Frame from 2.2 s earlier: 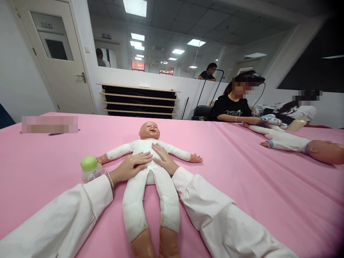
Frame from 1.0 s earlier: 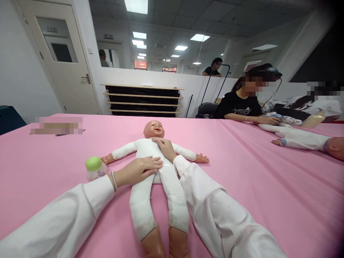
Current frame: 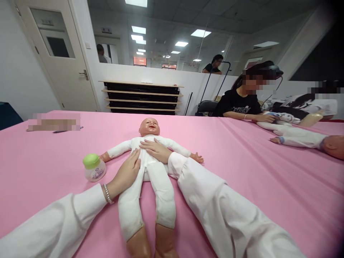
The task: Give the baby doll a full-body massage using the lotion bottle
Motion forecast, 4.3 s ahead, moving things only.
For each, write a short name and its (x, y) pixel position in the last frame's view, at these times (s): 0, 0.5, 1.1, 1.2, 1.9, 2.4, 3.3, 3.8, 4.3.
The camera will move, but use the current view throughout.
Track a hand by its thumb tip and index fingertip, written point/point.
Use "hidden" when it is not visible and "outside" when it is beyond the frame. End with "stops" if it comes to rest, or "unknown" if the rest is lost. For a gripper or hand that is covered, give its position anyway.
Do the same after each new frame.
left hand: (141, 159)/(142, 149) (162, 164)/(171, 158) (144, 143)/(146, 137) (141, 146)/(143, 140) (147, 164)/(149, 152) (164, 153)/(169, 149) (151, 167)/(160, 166) (155, 155)/(161, 150) (146, 166)/(154, 162)
right hand: (146, 149)/(138, 146) (161, 145)/(160, 140) (159, 169)/(149, 161) (153, 166)/(141, 162) (158, 141)/(154, 137) (163, 154)/(161, 146) (147, 146)/(139, 148) (149, 139)/(145, 139) unknown

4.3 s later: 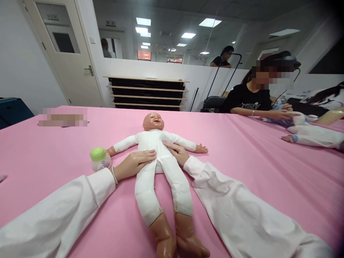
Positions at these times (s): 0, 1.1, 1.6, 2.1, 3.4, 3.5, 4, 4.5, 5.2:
left hand: (151, 161)/(159, 158) (150, 148)/(152, 140) (155, 151)/(162, 146) (161, 139)/(166, 138) (155, 145)/(157, 135) (156, 144)/(157, 134) (148, 139)/(147, 134) (149, 138)/(151, 135) (137, 138)/(135, 132)

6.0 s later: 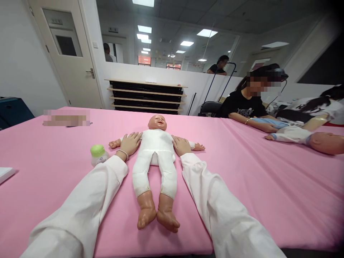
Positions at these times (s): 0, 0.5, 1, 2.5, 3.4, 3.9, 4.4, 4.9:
left hand: (140, 139)/(141, 133) (134, 138)/(127, 139) (135, 137)/(134, 131) (123, 136)/(121, 140) (148, 145)/(150, 138) stops
right hand: (173, 140)/(172, 135) (183, 141)/(188, 144) (181, 140)/(183, 137) (198, 140)/(196, 144) (158, 178)/(150, 167) (171, 147)/(161, 156) (163, 189)/(152, 182) (160, 167)/(154, 156)

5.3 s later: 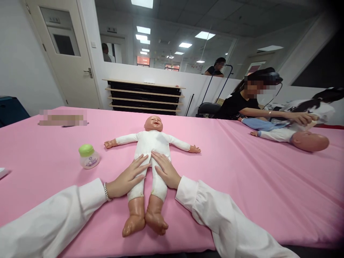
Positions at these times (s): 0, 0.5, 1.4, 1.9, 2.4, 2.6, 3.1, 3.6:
left hand: (146, 177)/(153, 164) (143, 162)/(150, 157) (142, 167)/(147, 157) (148, 190)/(155, 193) (148, 169)/(146, 154) (149, 183)/(152, 164) (149, 198)/(159, 199) (144, 187)/(150, 189)
right hand: (154, 166)/(150, 153) (155, 167)/(149, 155) (157, 168)/(151, 157) (158, 168)/(152, 158) (158, 167)/(152, 157) (158, 167)/(152, 158) (159, 167)/(153, 157) (163, 168)/(155, 169)

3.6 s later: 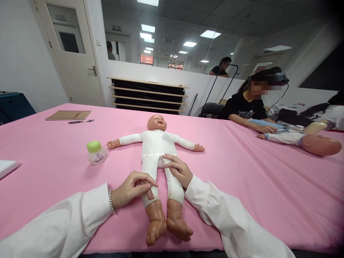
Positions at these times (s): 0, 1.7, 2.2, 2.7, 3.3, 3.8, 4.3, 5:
left hand: (153, 185)/(158, 188) (133, 130)/(120, 128) (146, 123)/(139, 117) (145, 124)/(141, 122) (142, 136)/(136, 124) (140, 147)/(144, 138) (147, 126)/(140, 118) (144, 128)/(138, 119)
right hand: (170, 167)/(162, 168) (192, 134)/(192, 134) unknown

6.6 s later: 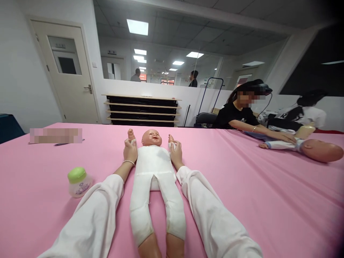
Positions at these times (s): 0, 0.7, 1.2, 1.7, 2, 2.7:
left hand: (135, 142)/(130, 139) (134, 146)/(126, 137) (133, 159)/(132, 151) (132, 165)/(134, 157) (137, 147)/(131, 139) (136, 144)/(133, 141)
right hand: (172, 144)/(173, 141) (172, 147)/(177, 138) (172, 162)/(179, 148) unknown

